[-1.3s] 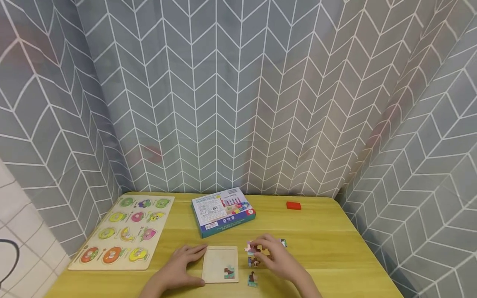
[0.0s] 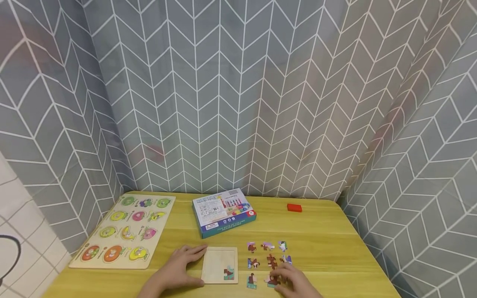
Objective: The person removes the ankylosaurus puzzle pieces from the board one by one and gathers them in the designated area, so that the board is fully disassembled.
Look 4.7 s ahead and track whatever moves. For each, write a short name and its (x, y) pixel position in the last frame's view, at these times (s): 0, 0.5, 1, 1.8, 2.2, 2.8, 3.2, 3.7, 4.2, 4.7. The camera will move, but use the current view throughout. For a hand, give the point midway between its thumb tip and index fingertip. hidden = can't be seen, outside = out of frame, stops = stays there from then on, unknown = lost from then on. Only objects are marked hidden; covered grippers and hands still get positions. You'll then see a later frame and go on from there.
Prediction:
right hand: (269, 284) (269, 282) (269, 281) (250, 245) (229, 253) (219, 274) (219, 280) stops

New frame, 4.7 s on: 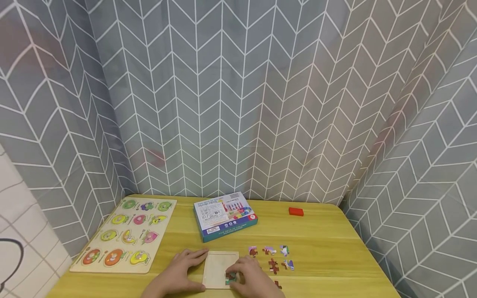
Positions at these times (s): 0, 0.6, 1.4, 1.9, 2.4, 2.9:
teal and brown jigsaw corner piece: (231, 278) (231, 278) (245, 260) (291, 268) (294, 285) (295, 286)
right hand: (224, 284) (224, 282) (240, 263) (285, 270) (293, 287) (293, 287)

